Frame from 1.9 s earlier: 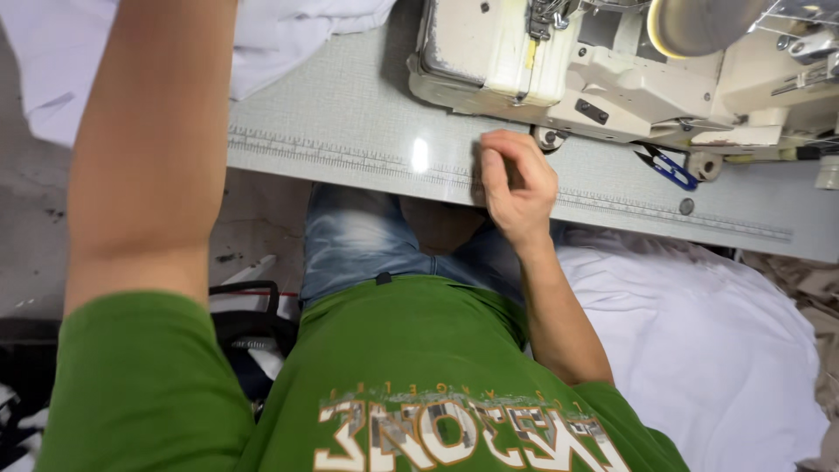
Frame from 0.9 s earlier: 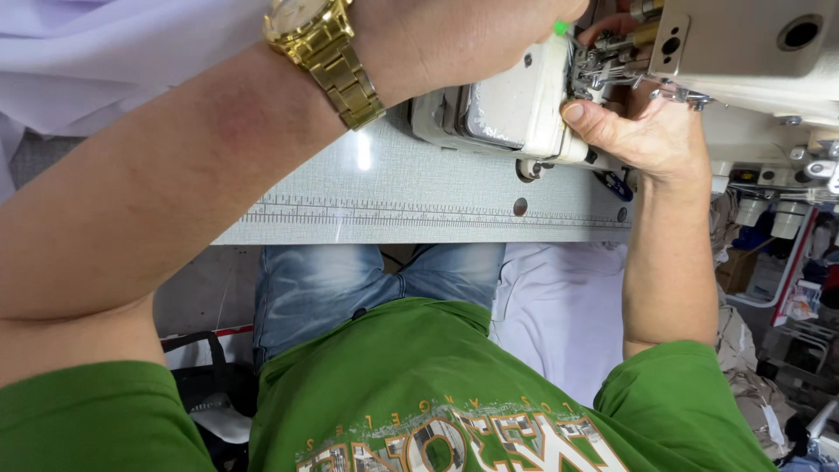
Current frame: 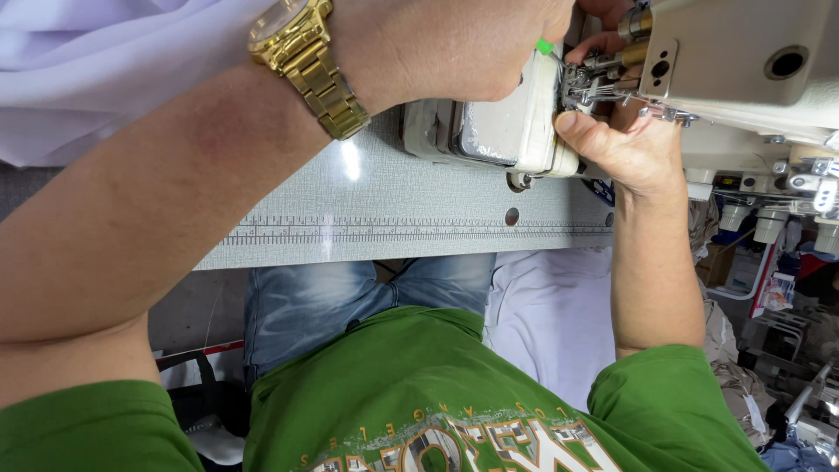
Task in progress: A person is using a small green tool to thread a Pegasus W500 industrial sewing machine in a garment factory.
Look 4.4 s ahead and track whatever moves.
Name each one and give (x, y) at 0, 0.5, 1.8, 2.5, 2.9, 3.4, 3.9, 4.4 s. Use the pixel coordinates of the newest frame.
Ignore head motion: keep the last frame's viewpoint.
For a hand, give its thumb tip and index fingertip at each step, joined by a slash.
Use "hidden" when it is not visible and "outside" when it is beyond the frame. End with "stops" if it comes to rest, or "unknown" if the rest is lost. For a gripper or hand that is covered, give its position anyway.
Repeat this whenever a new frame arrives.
left hand: (502, 41)/(505, 60) (503, 48)/(501, 61) (499, 32)/(490, 52) (520, 42)/(478, 59) (515, 43)/(474, 45) (506, 56)/(481, 65) (490, 63)/(526, 69) (562, 94)/(557, 104)
right hand: (565, 126)/(590, 47) (563, 124)/(597, 38) (563, 119)/(589, 34) (563, 122)/(593, 57) (559, 121)/(579, 64) (556, 117)/(571, 71) (562, 118)/(576, 67) (556, 113)/(559, 98)

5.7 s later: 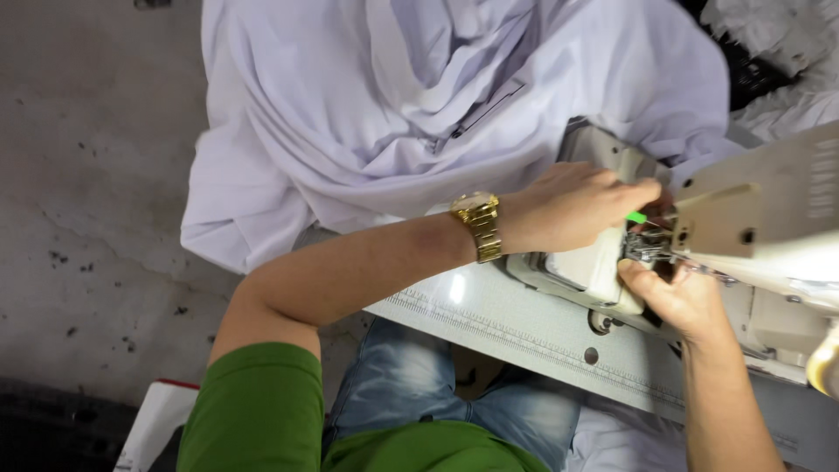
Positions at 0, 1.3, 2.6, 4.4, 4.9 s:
small green-handled tool: (636, 218) (610, 221) (614, 219) hidden (602, 214)
left hand: (623, 210)/(632, 214) (601, 232)/(598, 230) (588, 214)/(589, 215) (598, 206)/(604, 213) (578, 205)/(573, 211)
right hand: (651, 263)/(661, 253) (599, 269)/(613, 259) (624, 260)/(637, 235) (626, 264)/(638, 232) (612, 261)/(628, 267)

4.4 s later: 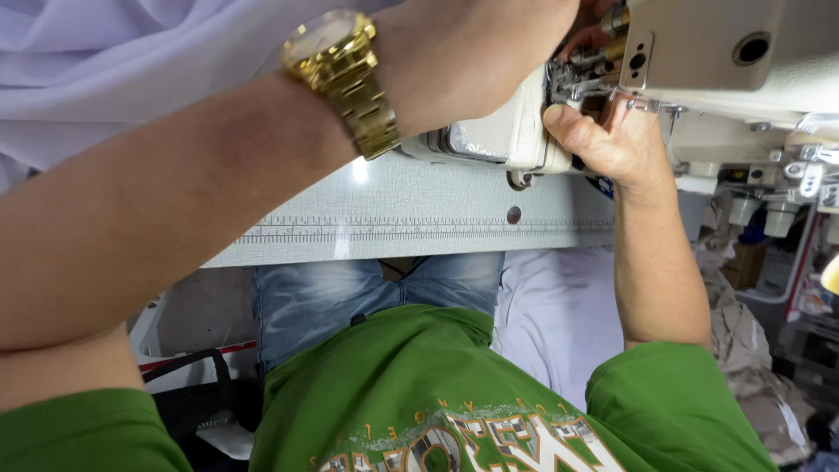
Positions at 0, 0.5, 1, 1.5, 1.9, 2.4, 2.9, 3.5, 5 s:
small green-handled tool: hidden (523, 49) (521, 51) (522, 53) (533, 53) (511, 49) (511, 54) (512, 62) (492, 62)
left hand: (517, 37)/(526, 49) (489, 41)/(483, 52) (499, 53)/(462, 59) (503, 64)/(487, 67) (504, 59)/(482, 67) (425, 61)/(416, 56) unknown
right hand: (554, 119)/(568, 69) (536, 114)/(555, 118) (518, 126)/(545, 143) (519, 124)/(530, 106) (531, 120)/(533, 71) (539, 108)/(567, 135) (563, 105)/(574, 127) (542, 131)/(534, 145) (526, 102)/(545, 137)

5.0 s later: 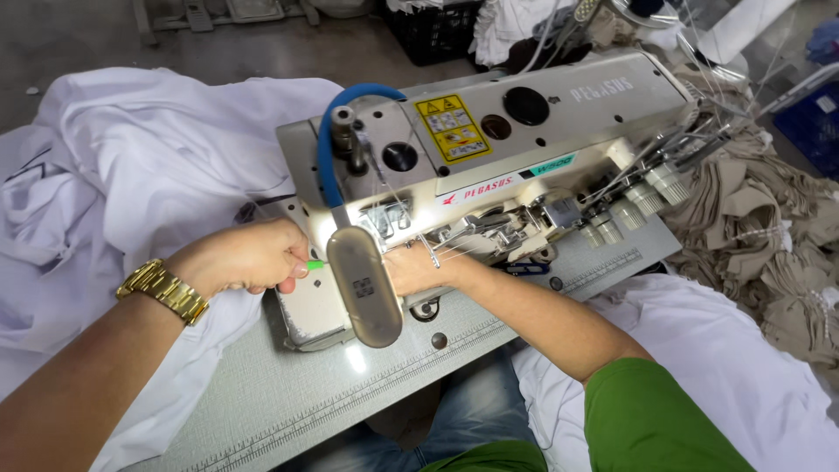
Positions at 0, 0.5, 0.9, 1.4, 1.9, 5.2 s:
small green-handled tool: (315, 265) (327, 260) (318, 263) (329, 250) (339, 255) hidden
left hand: (304, 276)/(302, 279) (313, 266)/(314, 273) (300, 269)/(300, 280) (318, 259)/(308, 271) (316, 256)/(324, 260) (405, 210)/(392, 203)
right hand: (365, 265)/(400, 274) (371, 274)/(419, 279) (367, 277)/(420, 272) (404, 249)/(392, 256) (417, 247)/(403, 252) (420, 252)/(435, 248)

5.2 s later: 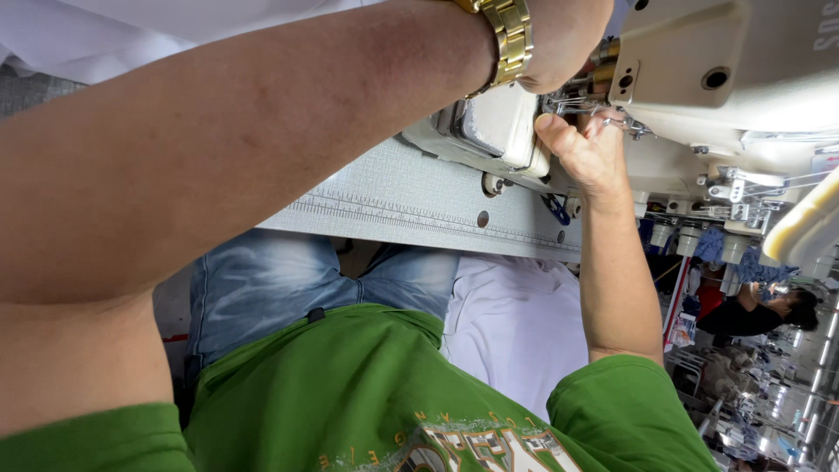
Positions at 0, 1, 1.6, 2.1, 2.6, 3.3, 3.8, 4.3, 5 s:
left hand: (540, 70)/(533, 48) (568, 84)/(568, 77) (609, 81)/(612, 54) unknown
right hand: (553, 133)/(590, 147) (553, 129)/(575, 140) (554, 109)/(546, 103) (568, 113)/(572, 129) (549, 122)/(585, 132) (548, 126)/(579, 139) (559, 129)/(571, 121) (560, 128)/(566, 88) (558, 125)/(574, 112)

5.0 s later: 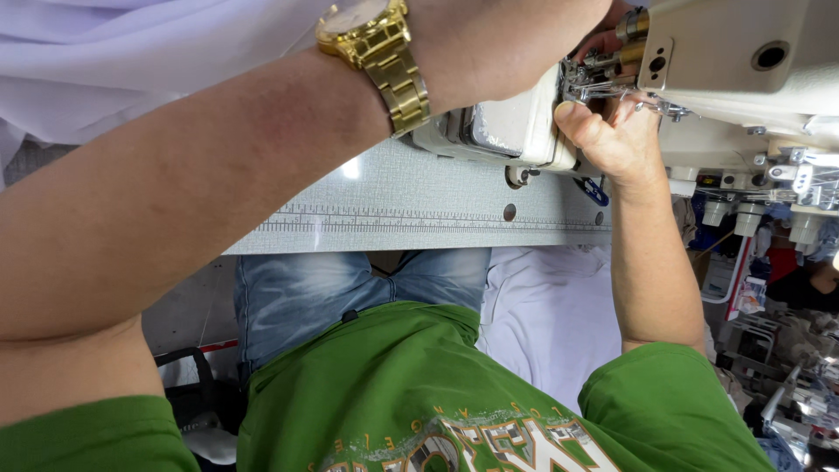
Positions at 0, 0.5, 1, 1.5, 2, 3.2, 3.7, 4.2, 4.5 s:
small green-handled tool: hidden hidden hidden hidden hidden hidden (520, 43) (537, 44) (585, 150)
left hand: (551, 48)/(559, 49) (581, 66)/(584, 53) (523, 45)/(522, 67) (558, 56)/(568, 47) (507, 55)/(489, 60) unknown
right hand: (575, 111)/(592, 95) (564, 106)/(598, 115) (565, 107)/(598, 114) (559, 102)/(597, 123) (553, 107)/(564, 76) (548, 103)/(571, 67) unknown

